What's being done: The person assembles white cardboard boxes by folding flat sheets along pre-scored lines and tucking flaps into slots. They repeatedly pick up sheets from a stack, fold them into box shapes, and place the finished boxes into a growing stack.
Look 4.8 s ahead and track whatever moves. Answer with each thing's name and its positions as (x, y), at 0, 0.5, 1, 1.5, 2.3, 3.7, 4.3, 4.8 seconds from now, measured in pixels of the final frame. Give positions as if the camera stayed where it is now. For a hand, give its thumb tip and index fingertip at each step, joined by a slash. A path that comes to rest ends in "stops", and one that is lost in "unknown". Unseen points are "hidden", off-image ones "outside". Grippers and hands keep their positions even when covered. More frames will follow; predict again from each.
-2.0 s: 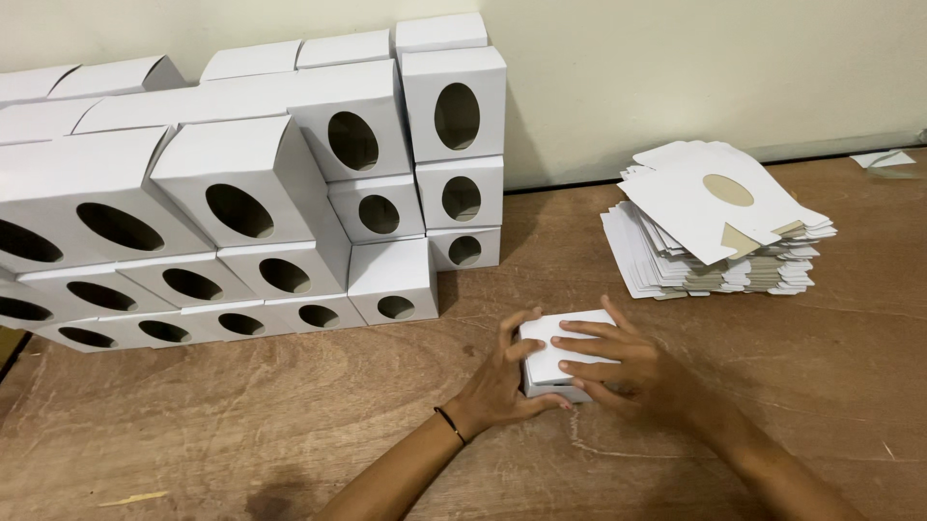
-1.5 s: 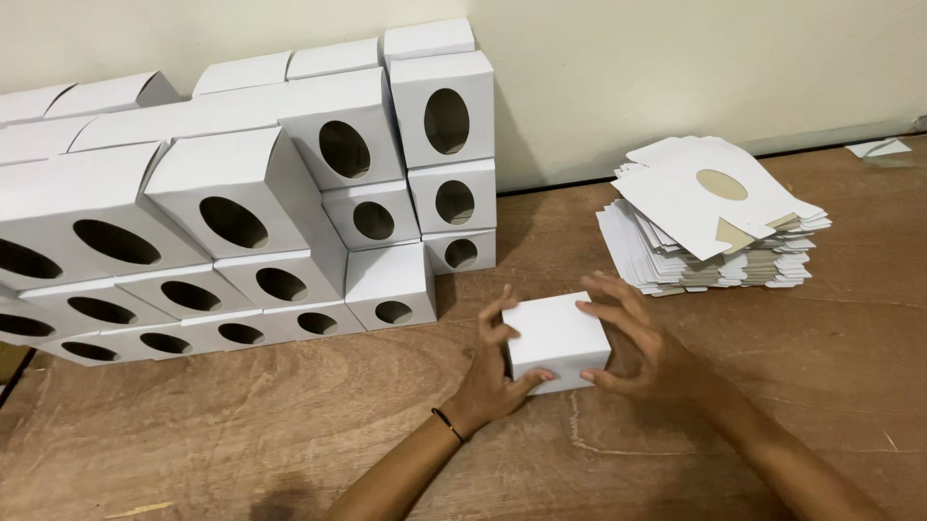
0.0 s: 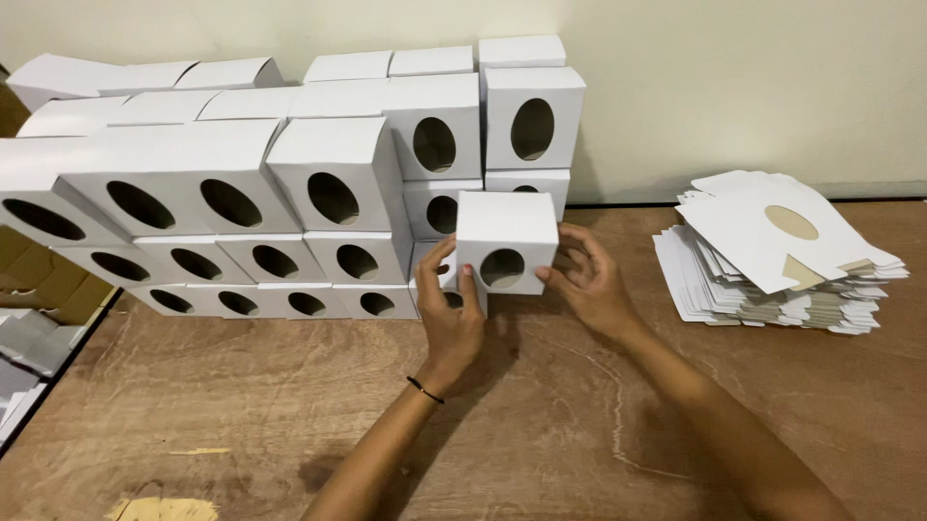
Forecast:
white cardboard box with oval window: (504, 243) (435, 240) (435, 233) (462, 231) stops
white cardboard box with oval window: (776, 234) (776, 234) (776, 234) (774, 229) (552, 242) (677, 235) (710, 228) (657, 293)
left hand: (464, 267)/(454, 242) (430, 271)/(412, 248) (459, 281)/(427, 258) (600, 314)/(609, 318) (533, 298)/(608, 292) (622, 395)/(583, 198) (580, 255)/(549, 298) (536, 221)/(540, 218)
right hand: (530, 271)/(551, 230) (484, 254)/(497, 221) (520, 258)/(523, 229) (711, 247)/(728, 236) (605, 351)/(588, 298) (623, 361)/(674, 239) (702, 235)/(765, 283) (743, 371)/(711, 202)

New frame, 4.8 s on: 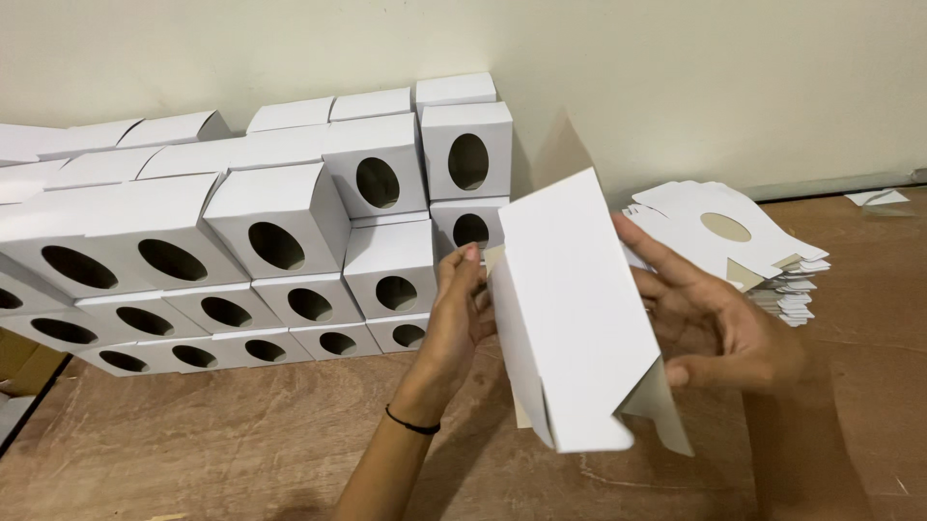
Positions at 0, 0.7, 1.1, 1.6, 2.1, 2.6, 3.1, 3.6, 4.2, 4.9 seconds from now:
white cardboard box with oval window: (579, 311) (574, 254) (582, 231) (565, 244) (550, 240) (549, 268) (554, 262) (561, 239) (551, 260) (567, 246)
left hand: (471, 251)/(481, 247) (544, 332)/(494, 220) (551, 315)/(524, 238) (529, 308)/(507, 254) (521, 286)/(480, 254) (511, 295)/(470, 219) (534, 286)/(512, 243) (529, 278)/(472, 215) (487, 266)/(485, 222) (517, 269)/(500, 231)
right hand: (659, 379)/(619, 221) (611, 275)/(629, 231) (625, 255)/(658, 212) (588, 256)/(624, 203) (558, 287)/(605, 196) (594, 269)/(584, 199) (622, 248)/(609, 204) (626, 252)/(634, 196) (598, 261)/(597, 227) (636, 260)/(605, 220)

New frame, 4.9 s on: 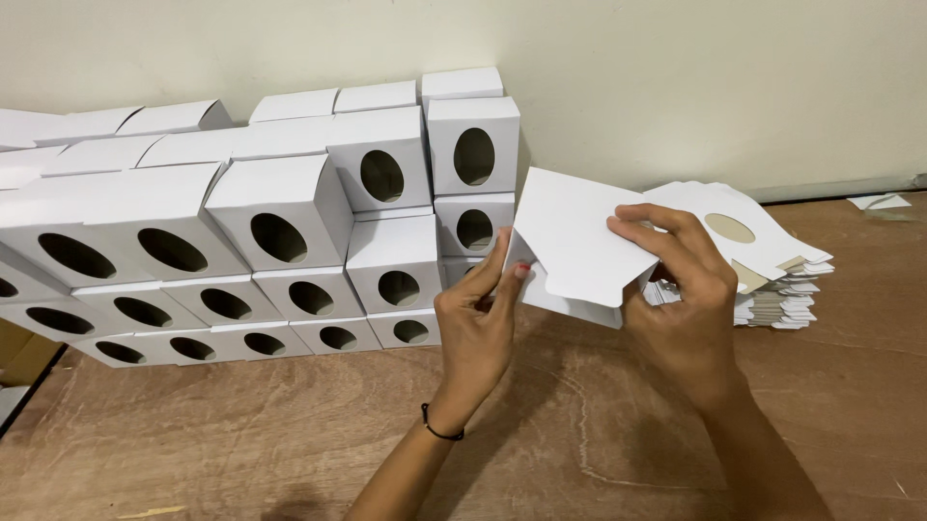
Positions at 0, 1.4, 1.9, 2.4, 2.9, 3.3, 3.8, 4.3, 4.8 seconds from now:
white cardboard box with oval window: (579, 246) (562, 272) (577, 274) (584, 274) (599, 225) (579, 269) (568, 276) (553, 268) (549, 280)
left hand: (522, 269)/(506, 230) (536, 286)/(515, 228) (537, 287)/(520, 226) (561, 305)/(540, 234) (537, 285)/(521, 222) (563, 319)/(536, 261) (526, 294)/(521, 270) (507, 272)/(528, 262) (506, 267)/(533, 260)
right hand: (643, 262)/(613, 221) (575, 306)/(597, 271) (589, 319)/(639, 175) (579, 311)/(592, 225) (603, 381)/(665, 208) (565, 347)/(566, 291) (563, 304)/(551, 293) (538, 318)/(541, 299) (594, 263)/(582, 267)

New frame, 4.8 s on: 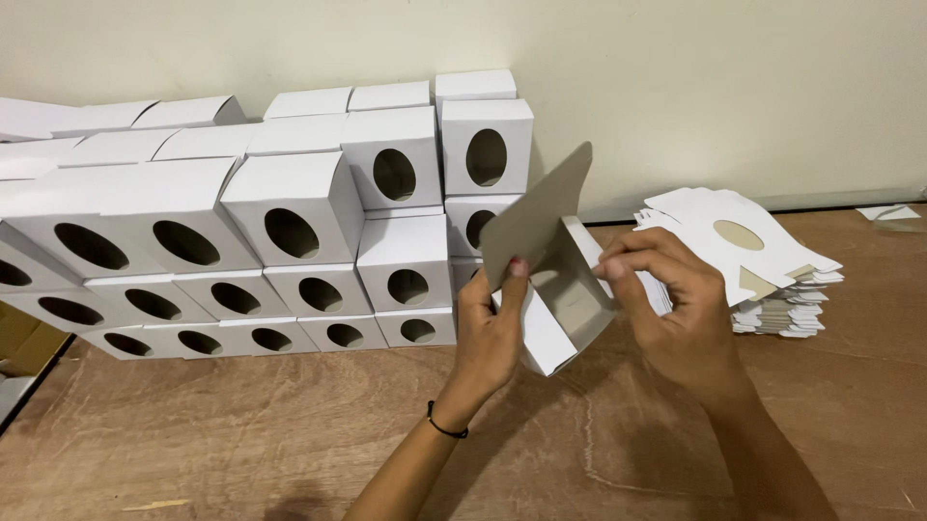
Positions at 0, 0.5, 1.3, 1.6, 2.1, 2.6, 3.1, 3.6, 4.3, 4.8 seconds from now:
white cardboard box with oval window: (562, 282) (575, 299) (555, 343) (603, 331) (581, 289) (582, 312) (578, 316) (559, 320) (581, 278) (566, 282)
left hand: (520, 268)/(545, 262) (540, 289)/(567, 256) (525, 269)/(534, 299) (518, 360)/(538, 255) (452, 327)/(514, 221) (566, 313)/(552, 287) (560, 305)/(562, 292) (506, 253)/(507, 284) (569, 319)/(548, 257) (536, 305)/(531, 262)
right hand: (608, 266)/(595, 270) (596, 266)/(588, 266) (613, 395)/(593, 257) (660, 296)/(636, 261) (615, 330)/(620, 272) (586, 298)/(583, 275) (576, 298)/(579, 298) (592, 351)/(584, 233) (598, 330)/(581, 270) (581, 315)/(564, 290)

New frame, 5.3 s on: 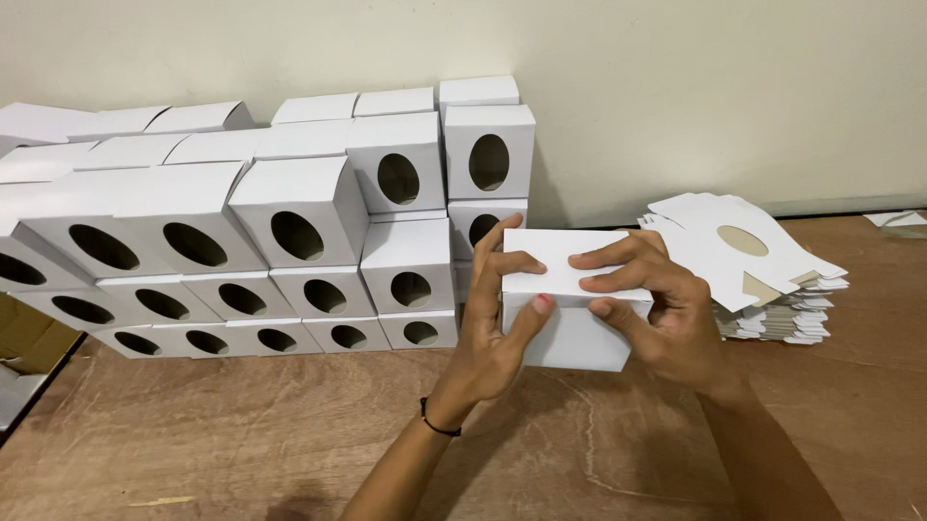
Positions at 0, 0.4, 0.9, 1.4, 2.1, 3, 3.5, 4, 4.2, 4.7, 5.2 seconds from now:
white cardboard box with oval window: (574, 298) (581, 320) (576, 317) (576, 318) (576, 325) (568, 325) (559, 313) (557, 305) (552, 302) (587, 292) (537, 261)
left hand: (549, 300)/(539, 273) (573, 321)/(547, 238) (571, 310)/(538, 219) (574, 316)/(529, 222) (569, 312)/(552, 245) (563, 304)/(550, 253) (559, 309)/(550, 273) (522, 284)/(519, 262) (506, 274)/(504, 263) (513, 262)/(538, 257) (557, 309)/(466, 237)
right hand: (586, 302)/(581, 286) (604, 283)/(590, 269) (583, 299)/(573, 264) (597, 262)/(588, 245) (591, 286)/(581, 268) (593, 296)/(578, 282) (604, 314)/(561, 296) (624, 312)/(615, 308) (633, 339)/(605, 286) (582, 314)/(603, 253) (582, 299)/(599, 217)

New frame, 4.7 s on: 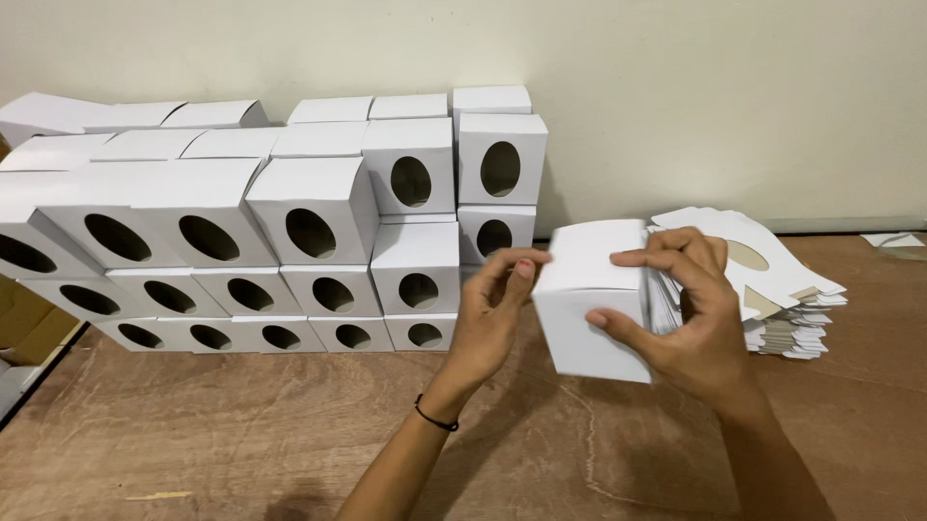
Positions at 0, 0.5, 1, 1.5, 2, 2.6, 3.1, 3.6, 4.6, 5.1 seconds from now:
white cardboard box with oval window: (597, 298) (548, 266) (443, 217) (411, 205) stops
white cardboard box blank with oval window: (742, 262) (742, 262) (742, 262) (742, 262) (742, 262) (738, 263) (739, 253) (549, 234) (602, 263) (603, 296)
left hand: (527, 265)/(551, 262) (567, 313)/(480, 239) (421, 226)/(384, 180) (390, 232)/(355, 198) (392, 226)/(342, 200) (568, 292)/(567, 286) (567, 335)/(574, 334) (540, 297)/(559, 268) (577, 333)/(576, 260) (580, 435)/(511, 228)
right hand: (592, 319)/(616, 260) (594, 304)/(614, 224) (491, 263)/(492, 224) (457, 244)/(463, 207) (446, 268)/(464, 204) (670, 268)/(681, 237) (728, 254)/(731, 279) (565, 419)/(556, 359) (558, 380)/(604, 266) (583, 405)/(607, 279)

